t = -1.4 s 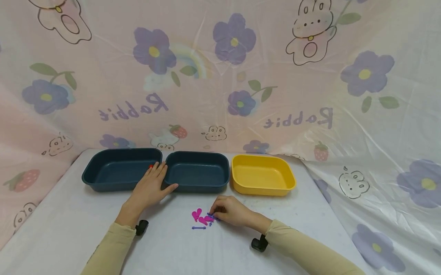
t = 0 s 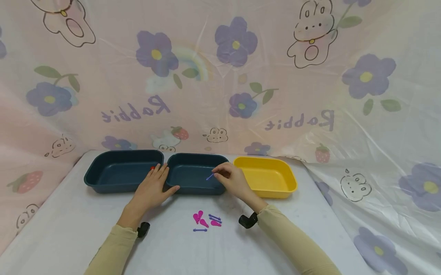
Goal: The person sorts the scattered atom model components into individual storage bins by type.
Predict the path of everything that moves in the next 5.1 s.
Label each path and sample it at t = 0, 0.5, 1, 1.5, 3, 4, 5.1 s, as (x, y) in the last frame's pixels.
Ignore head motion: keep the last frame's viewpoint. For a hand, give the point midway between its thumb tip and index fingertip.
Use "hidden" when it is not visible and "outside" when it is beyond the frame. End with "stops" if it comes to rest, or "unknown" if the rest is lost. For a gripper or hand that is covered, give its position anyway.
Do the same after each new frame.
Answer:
purple bond stick: (210, 176) (206, 163) (206, 162) hidden (209, 174) stops
right hand: (215, 174) (210, 162) (210, 161) (212, 161) (221, 209) (219, 219) (218, 218)

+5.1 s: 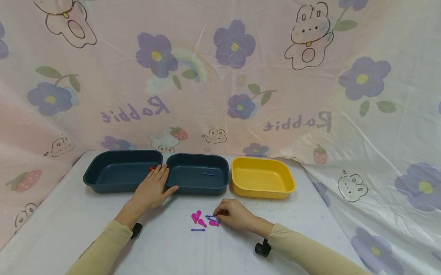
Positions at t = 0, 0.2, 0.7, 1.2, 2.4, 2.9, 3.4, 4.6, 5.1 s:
purple bond stick: (212, 217) (212, 217) (211, 215) (212, 197) (205, 168) (203, 173) stops
right hand: (217, 218) (217, 218) (217, 217) (218, 199) (210, 170) (208, 170) (212, 169) (221, 214) (219, 225)

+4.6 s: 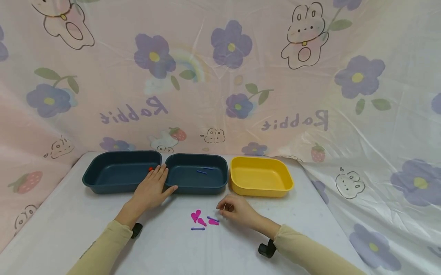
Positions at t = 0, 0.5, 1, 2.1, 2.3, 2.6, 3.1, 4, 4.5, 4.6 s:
purple bond stick: (213, 219) (213, 219) (212, 219) (210, 218) (210, 218) (211, 214) (211, 202) (205, 170) (202, 168) (202, 167)
right hand: (220, 212) (218, 224) (218, 224) (216, 222) (216, 222) (216, 219) (217, 206) (212, 173) (207, 169) (206, 168)

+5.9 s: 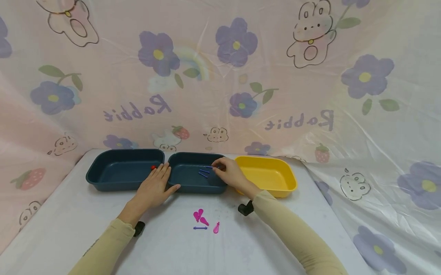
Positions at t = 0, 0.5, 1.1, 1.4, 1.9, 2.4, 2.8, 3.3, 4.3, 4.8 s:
purple bond stick: (200, 228) (200, 228) (200, 228) (200, 228) (200, 228) (199, 228) (199, 229) (198, 228) (205, 196) (204, 177)
right hand: (214, 169) (216, 186) (208, 216) (205, 225) (204, 230) (203, 232) (203, 232) (204, 231) (208, 199) (209, 181)

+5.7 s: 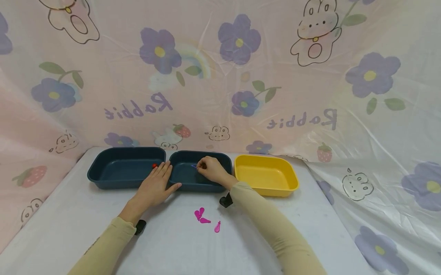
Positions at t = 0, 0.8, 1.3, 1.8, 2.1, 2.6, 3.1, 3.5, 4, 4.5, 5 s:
left hand: (176, 176) (176, 177) (177, 176) (182, 182) (192, 193) (201, 214) (200, 219) (199, 220) (200, 219) (199, 218) (204, 216)
right hand: (199, 170) (201, 169) (215, 164) (251, 164) (278, 168) (294, 173) stops

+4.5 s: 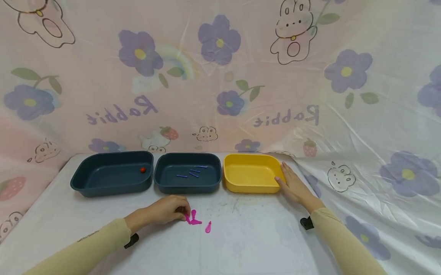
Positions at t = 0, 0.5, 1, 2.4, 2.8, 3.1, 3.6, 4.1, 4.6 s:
pink teardrop orbital piece: (187, 218) (193, 216) (210, 192) (246, 164) (246, 164) (240, 177) stops
left hand: (189, 220) (193, 217) (209, 194) (247, 165) (246, 164) (246, 165) (244, 164) (235, 177) (213, 203)

